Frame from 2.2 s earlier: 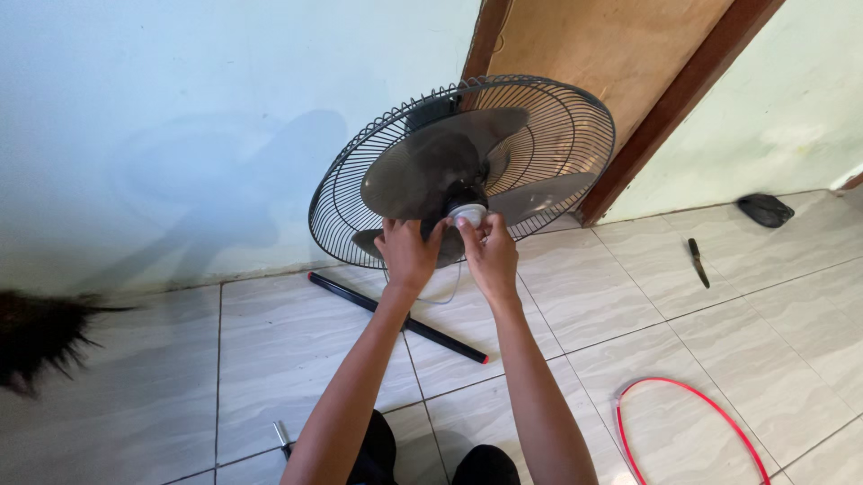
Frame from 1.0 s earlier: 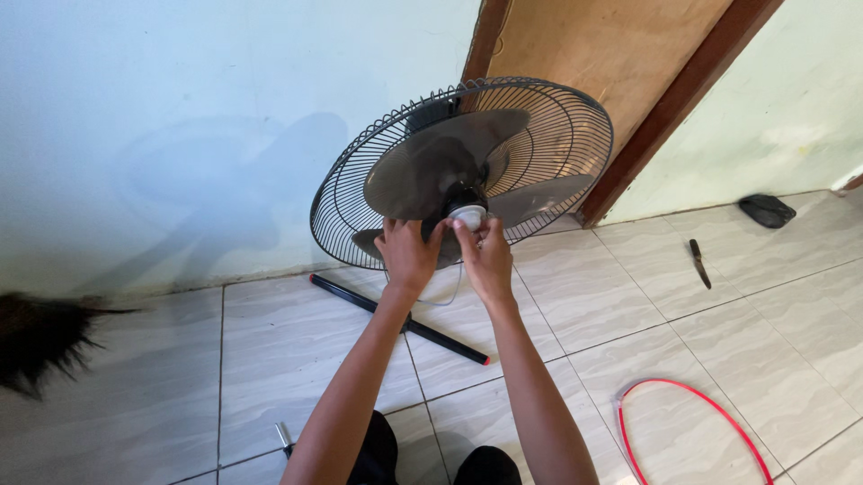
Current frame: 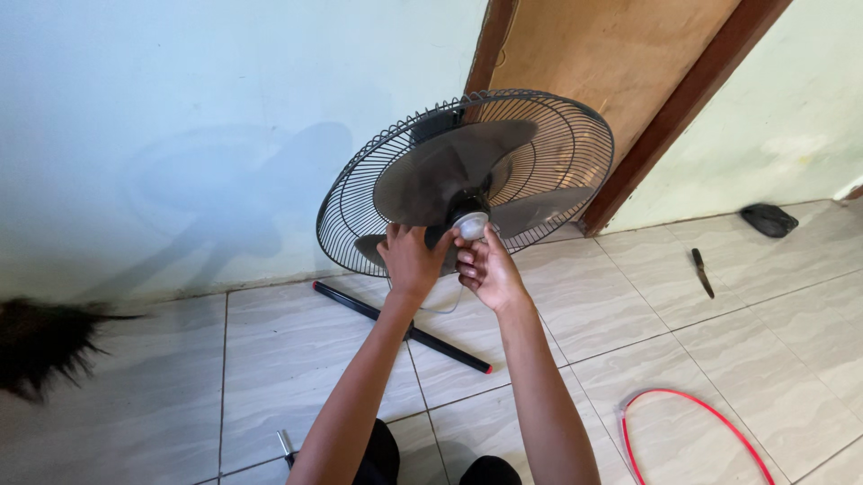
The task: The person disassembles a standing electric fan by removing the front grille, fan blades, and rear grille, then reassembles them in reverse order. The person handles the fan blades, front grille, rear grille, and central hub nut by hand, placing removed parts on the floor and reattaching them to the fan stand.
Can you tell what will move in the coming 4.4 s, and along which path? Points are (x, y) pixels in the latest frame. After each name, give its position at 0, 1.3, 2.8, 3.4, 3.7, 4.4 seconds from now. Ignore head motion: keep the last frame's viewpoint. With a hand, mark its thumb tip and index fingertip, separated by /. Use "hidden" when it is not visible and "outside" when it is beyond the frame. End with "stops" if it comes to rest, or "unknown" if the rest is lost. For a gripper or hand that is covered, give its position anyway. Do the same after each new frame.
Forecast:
white round blade cap: (472, 225) (590, 375) (649, 476) (616, 484) stops
gray three-blade fan propeller: (467, 207) (452, 210) (452, 210) (452, 210) (452, 210) (457, 223)
left hand: (454, 234)/(432, 217) (586, 366)/(583, 365) (628, 467)/(625, 463) (475, 351)/(479, 345) (411, 337)/(414, 326) (457, 238)/(430, 214)
right hand: (491, 222)/(462, 246) (610, 373)/(613, 365) (684, 479)/(675, 471) (503, 337)/(493, 329) (431, 320)/(424, 310) (469, 235)/(461, 232)

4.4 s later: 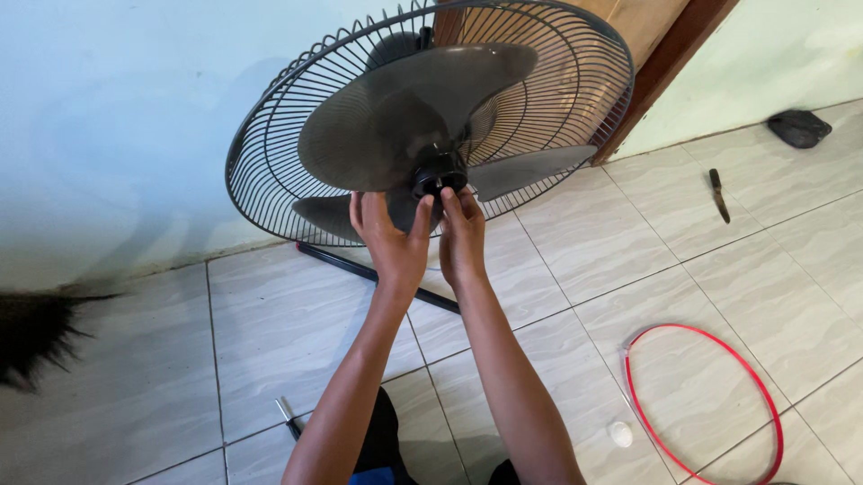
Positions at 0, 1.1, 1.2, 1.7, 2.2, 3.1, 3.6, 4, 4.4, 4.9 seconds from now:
gray three-blade fan propeller: (438, 172) (447, 186) (446, 186) (443, 186) (441, 182) (435, 190) (458, 224) (568, 278) (703, 373) (725, 383)
left hand: (429, 198)/(391, 171) (435, 211)/(418, 180) (432, 215)/(415, 185) (428, 224)/(409, 184) (385, 195)/(382, 181) (396, 177)/(389, 161) (429, 249)/(430, 246) (562, 299)/(555, 278) (713, 382)/(709, 367) (745, 367)/(731, 365)
right hand: (447, 192)/(439, 187) (451, 192)/(452, 183) (449, 190)/(453, 184) (444, 189)/(452, 183) (441, 192)/(448, 184) (438, 192)/(452, 189) (465, 229)/(479, 223) (590, 284)/(597, 284) (744, 386)/(732, 395) (755, 400)/(747, 398)

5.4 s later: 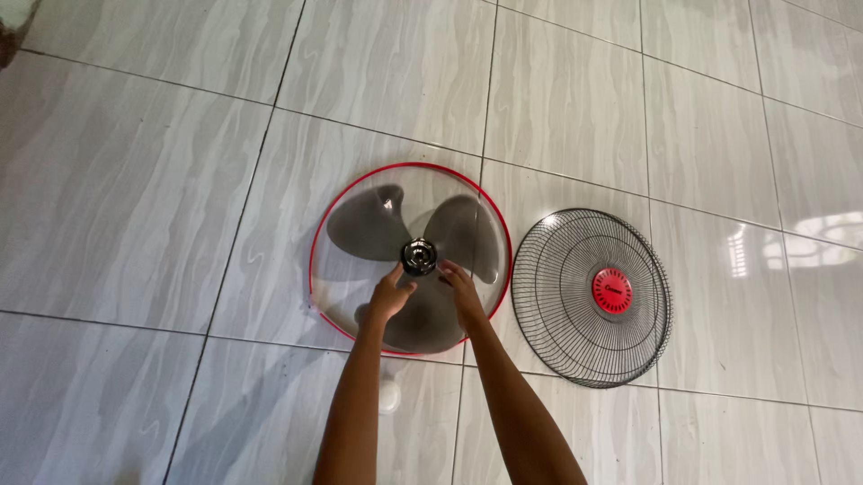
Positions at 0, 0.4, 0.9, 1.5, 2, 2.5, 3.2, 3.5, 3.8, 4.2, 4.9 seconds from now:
left hand: (414, 285)/(400, 260) (411, 287)/(403, 273) (325, 386)/(338, 357) outside unknown
right hand: (447, 271)/(442, 262) (450, 273)/(437, 264) (390, 363)/(356, 347) outside unknown

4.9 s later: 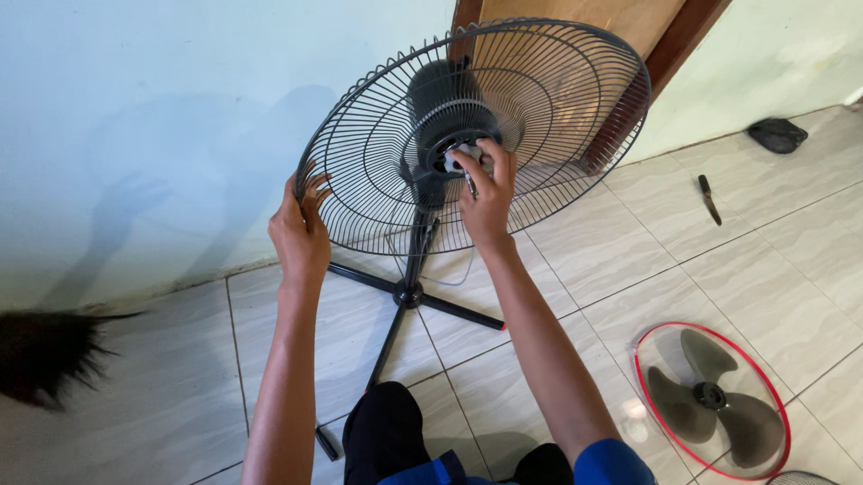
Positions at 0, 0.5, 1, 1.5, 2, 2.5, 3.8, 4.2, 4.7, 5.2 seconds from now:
left hand: (306, 189)/(307, 167) (307, 193)/(307, 169) (307, 188)/(306, 170) (309, 193)/(307, 172) (309, 194)/(307, 174) (311, 194)/(311, 174) (308, 195)/(305, 171) (307, 197)/(305, 172) (307, 193)/(306, 172) (316, 220)/(290, 199)
right hand: (466, 178)/(456, 153) (459, 147)/(466, 159) (454, 168)/(466, 148) (457, 144)/(474, 156) (448, 169)/(466, 159) (441, 165)/(470, 151) (453, 146)/(466, 158) (431, 167)/(467, 145) (440, 169)/(460, 141) (450, 149)/(473, 151)

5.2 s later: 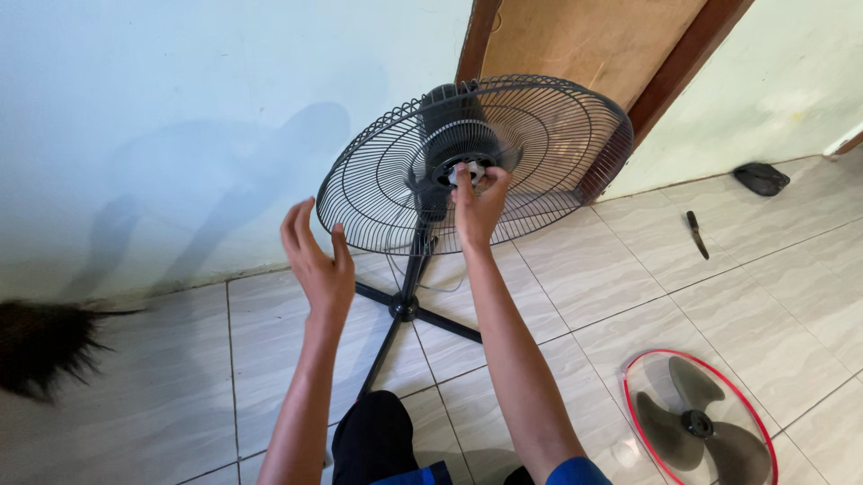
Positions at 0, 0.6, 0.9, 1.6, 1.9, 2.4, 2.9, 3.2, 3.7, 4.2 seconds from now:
left hand: (335, 226)/(313, 205) (436, 223)/(435, 197) (460, 215)/(459, 178) (445, 221)/(449, 184) (440, 221)/(442, 184) (436, 223)/(447, 182) (434, 219)/(442, 184) (436, 222)/(441, 184) (436, 220)/(441, 183) (432, 222)/(434, 191)
right hand: (460, 167)/(479, 170) (472, 171)/(481, 167) (486, 178)/(486, 168) (457, 174)/(479, 175) (453, 176)/(476, 170) (456, 172)/(483, 174) (448, 183)/(483, 166) (452, 175)/(482, 168) (456, 175)/(482, 177) (448, 187)/(471, 175)

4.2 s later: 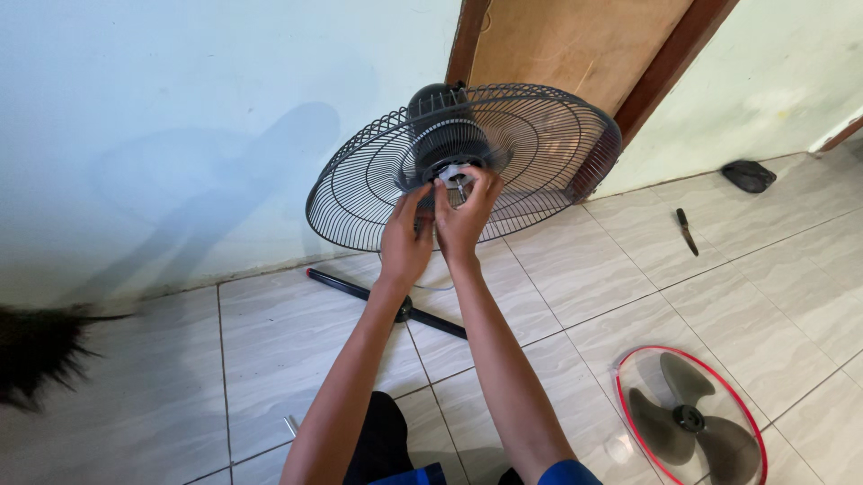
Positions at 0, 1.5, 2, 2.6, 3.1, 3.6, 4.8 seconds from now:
white notched lock nut: (456, 176) (481, 150) stops
black wire rear grille: (458, 167) (463, 132) (464, 132) (466, 146) (466, 159) (460, 139) (458, 178)
left hand: (423, 219)/(426, 188) (322, 139)/(326, 122) (328, 144)/(331, 128) (323, 161)/(317, 146) (323, 211)/(317, 195) (318, 204)/(321, 188) (343, 243)/(334, 233)
right hand: (439, 184)/(463, 171) (578, 148)/(579, 145) (577, 146)/(580, 141) (580, 157)/(590, 149) (560, 189)/(598, 181) (576, 174)/(583, 170) (561, 196)/(580, 187)

